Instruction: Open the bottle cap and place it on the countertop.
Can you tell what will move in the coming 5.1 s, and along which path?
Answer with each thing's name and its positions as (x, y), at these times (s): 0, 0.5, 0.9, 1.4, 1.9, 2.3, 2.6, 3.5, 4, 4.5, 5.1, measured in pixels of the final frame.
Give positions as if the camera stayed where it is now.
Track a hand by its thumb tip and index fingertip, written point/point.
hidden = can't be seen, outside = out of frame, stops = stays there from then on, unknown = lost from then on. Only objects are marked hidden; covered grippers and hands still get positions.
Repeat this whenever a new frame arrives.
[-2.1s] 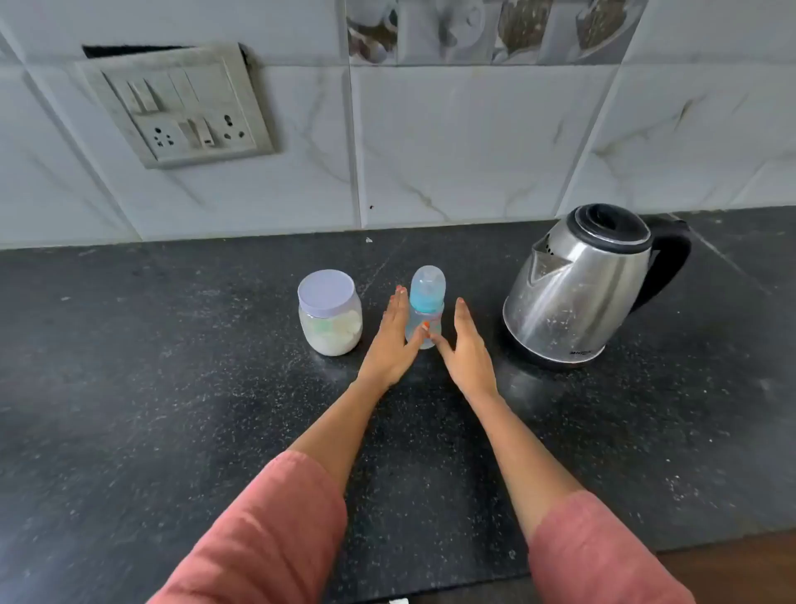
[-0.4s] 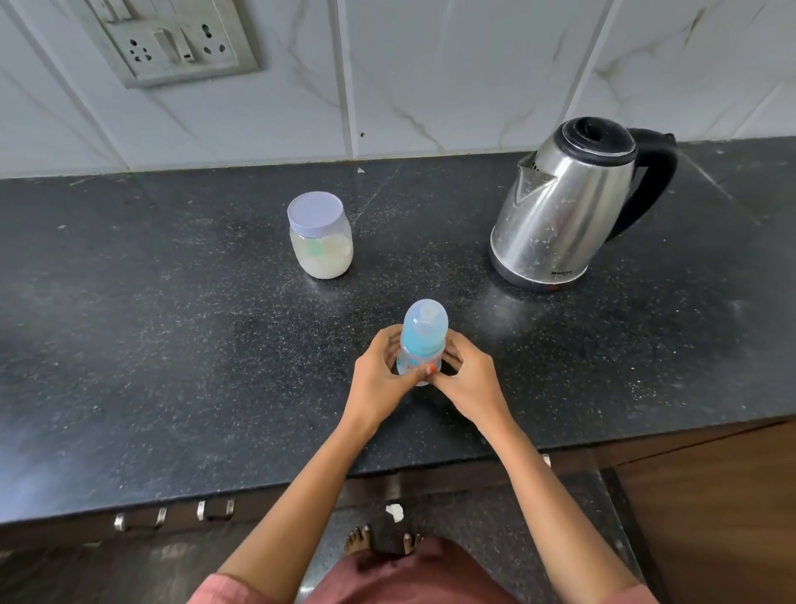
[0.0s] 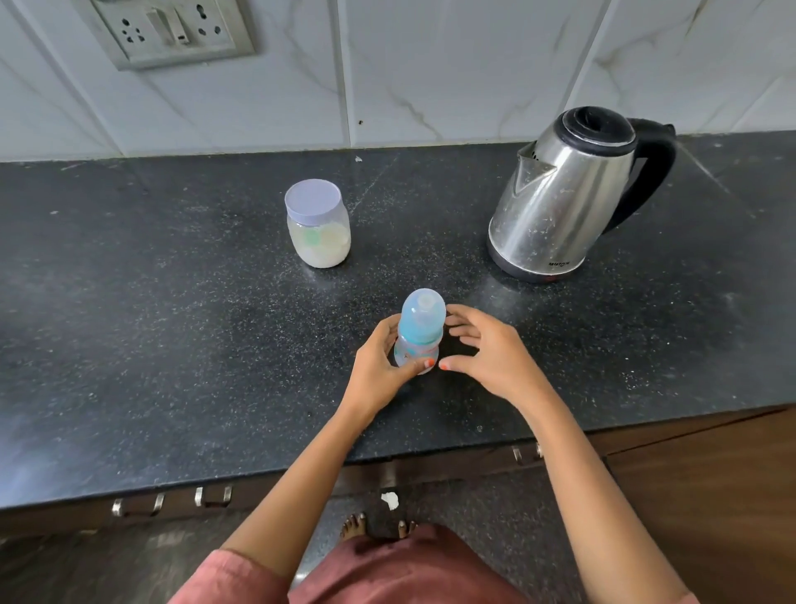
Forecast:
blue bottle cap with clear dome: (422, 316) (418, 316) (415, 320) (416, 316) (420, 315) (417, 317) (419, 316) (417, 315) (416, 324) (428, 302) (525, 325)
left hand: (432, 362)/(409, 316) (433, 358)/(423, 323) (433, 360)/(422, 329) (431, 359)/(422, 325) (434, 360)/(421, 320) stops
right hand: (436, 363)/(444, 303) (404, 336)/(415, 279) (417, 343)/(405, 303) (393, 332)/(407, 292) (399, 315)/(402, 286) (425, 334)/(390, 317) (417, 321)/(398, 296) (399, 328)/(389, 289) (430, 334)/(385, 311) (424, 315)/(411, 272) (518, 331)/(524, 293)

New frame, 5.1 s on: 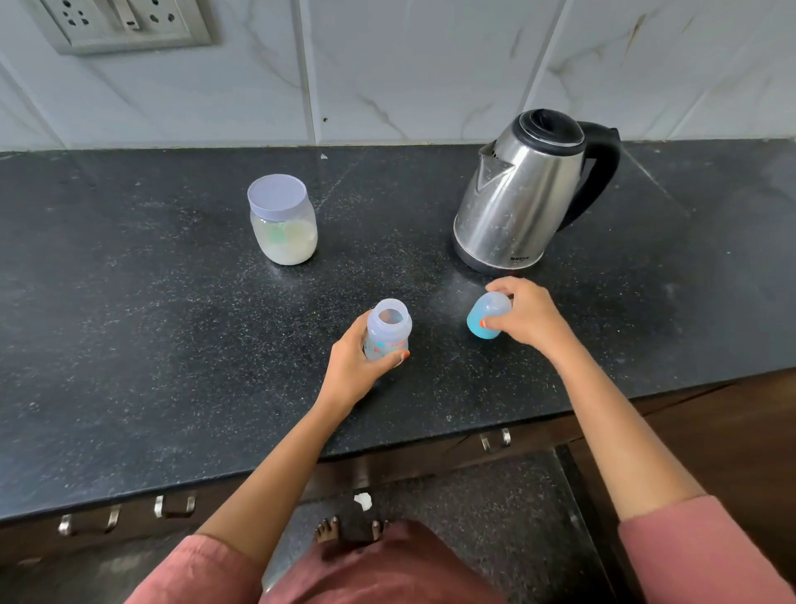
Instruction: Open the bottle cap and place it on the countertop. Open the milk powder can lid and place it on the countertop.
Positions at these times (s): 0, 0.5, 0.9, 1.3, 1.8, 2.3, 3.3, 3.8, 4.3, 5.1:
blue bottle cap with clear dome: (489, 315) (483, 324) (458, 320) stops
clear milk powder jar: (285, 233) (285, 233) (285, 233) (285, 233) (284, 233) (276, 264) (259, 351) (250, 350) (244, 350) (252, 349)
round lavender jar lid: (277, 194) (277, 194) (277, 194) (277, 194) (276, 195) (266, 222) (248, 316) (234, 312) (231, 317) (235, 320)
left hand: (404, 354)/(388, 312) (407, 360)/(383, 311) (350, 321)/(330, 286) (286, 261)/(245, 224) (286, 244)/(263, 199) (278, 278)/(251, 221) (265, 376)/(231, 307) (273, 365)/(236, 296) (281, 358)/(238, 301) (276, 360)/(242, 301)
right hand: (483, 322)/(488, 286) (472, 333)/(485, 292) (412, 276)/(415, 252) (325, 253)/(331, 209) (295, 246)/(301, 196) (288, 278)/(292, 216) (266, 371)/(274, 294) (226, 347)/(240, 272) (227, 348)/(220, 295) (249, 352)/(201, 315)

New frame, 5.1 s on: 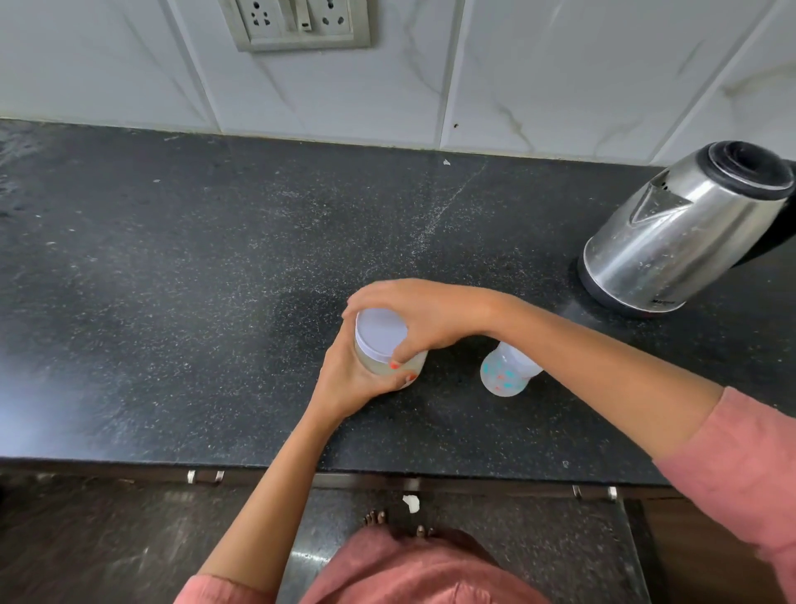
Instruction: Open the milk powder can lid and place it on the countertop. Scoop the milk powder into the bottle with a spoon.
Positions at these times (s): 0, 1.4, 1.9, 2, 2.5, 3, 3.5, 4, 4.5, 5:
clear milk powder jar: (389, 357) (388, 358) (388, 358) (389, 357) (391, 338) stops
round lavender jar lid: (386, 329) (384, 325) (384, 326) (385, 327) (403, 257) (404, 277) stops
right hand: (391, 361)/(348, 316) (364, 357)/(358, 290) (373, 360)/(354, 289) (381, 356)/(352, 295) (402, 283)/(375, 232) (404, 302)/(388, 257) (411, 282)/(402, 241) (411, 314)/(399, 319) (407, 307)/(406, 317) (409, 303)/(407, 321)

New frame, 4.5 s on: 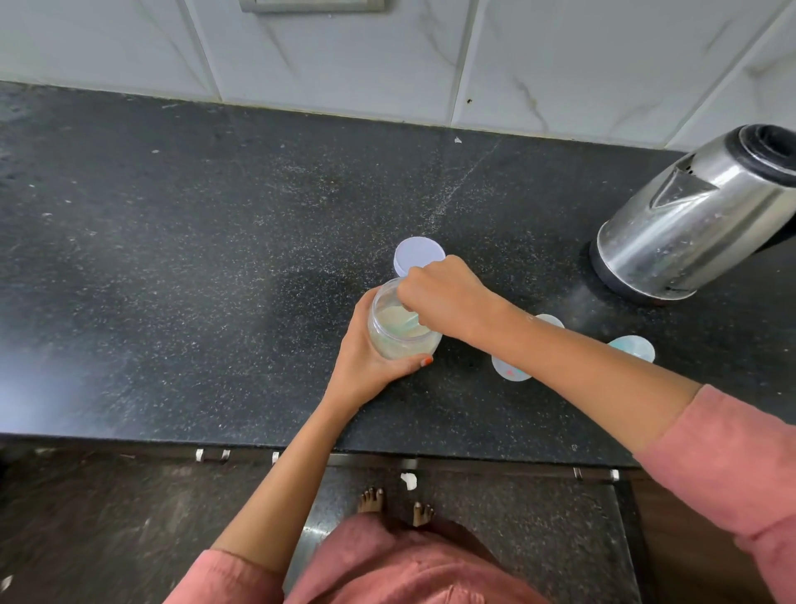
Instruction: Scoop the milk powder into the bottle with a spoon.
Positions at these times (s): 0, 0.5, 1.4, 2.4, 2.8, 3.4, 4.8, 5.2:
small mint green measuring spoon: (407, 324) (411, 325) hidden (404, 348) (404, 348) (405, 348) (397, 340) (395, 337)
left hand: (435, 357)/(399, 284) (433, 359)/(396, 287) (428, 369)/(387, 289) (423, 368)/(386, 293) stops
right hand: (424, 290)/(422, 300) (427, 285)/(428, 304) (410, 305)/(401, 316) (415, 325)/(411, 334) (405, 328)/(401, 333) (406, 333)/(401, 334) (396, 324)/(398, 326) (385, 321)/(396, 328)

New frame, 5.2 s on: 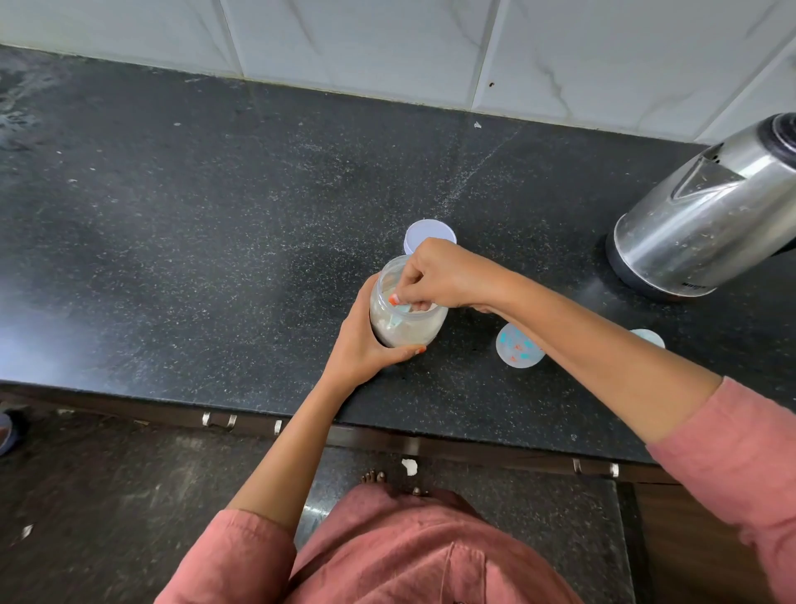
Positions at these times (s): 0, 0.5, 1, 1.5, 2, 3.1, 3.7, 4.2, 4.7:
small mint green measuring spoon: (398, 314) (398, 317) (396, 315) (421, 297) (427, 296) (435, 290) (437, 286) (439, 288) (447, 280)
left hand: (423, 348)/(393, 271) (423, 345)/(393, 271) (422, 346)/(393, 272) (428, 346)/(396, 271) (424, 349)/(392, 274) (424, 348)/(389, 273) (422, 348)/(390, 272) (420, 346)/(377, 276) (451, 358)/(438, 339)
right hand: (390, 297)/(400, 305) (387, 298)/(398, 305) (386, 295)/(394, 302) (442, 284)/(440, 283) (457, 287)/(455, 285) (468, 287)/(464, 282) (468, 287)/(465, 282) (469, 287)/(468, 286) (478, 278)/(474, 276)

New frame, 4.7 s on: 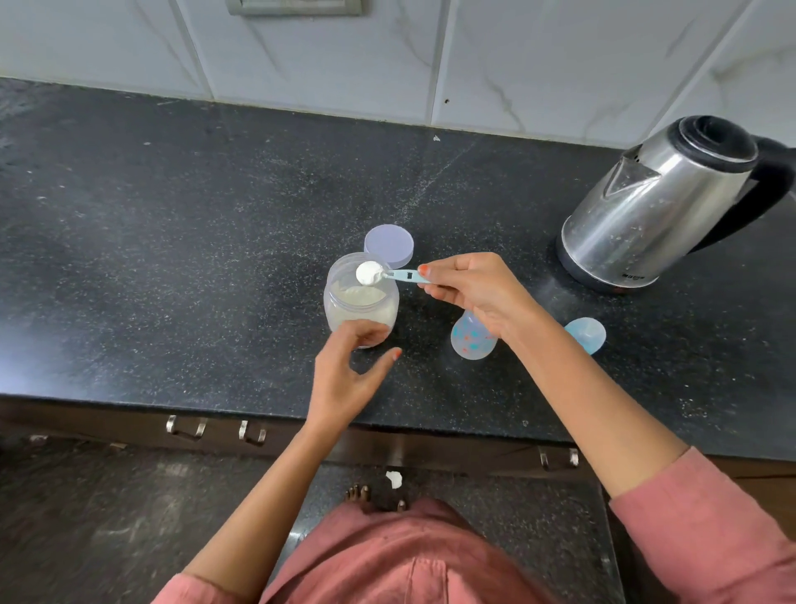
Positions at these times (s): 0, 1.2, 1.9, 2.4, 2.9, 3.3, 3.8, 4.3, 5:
clear patterned baby bottle: (475, 334) (469, 334) (337, 343) (315, 306) (318, 293) (321, 292) (325, 289) stops
small mint green measuring spoon: (392, 274) (400, 262) (396, 265) (376, 244) (364, 246) (361, 248) (357, 250) (355, 248) (360, 238)
left hand: (398, 348)/(384, 329) (486, 356)/(475, 308) (372, 361)/(332, 313) (346, 317)/(315, 273) (346, 303)/(316, 259) (350, 299)/(322, 257) stops
right hand: (419, 271)/(417, 270) (430, 252)/(427, 250) (425, 263)/(425, 259) (412, 245)/(410, 240) (399, 249)/(395, 245) (393, 249)/(389, 243) (388, 259)/(402, 270) (391, 260)/(400, 270) (396, 250)/(392, 244)

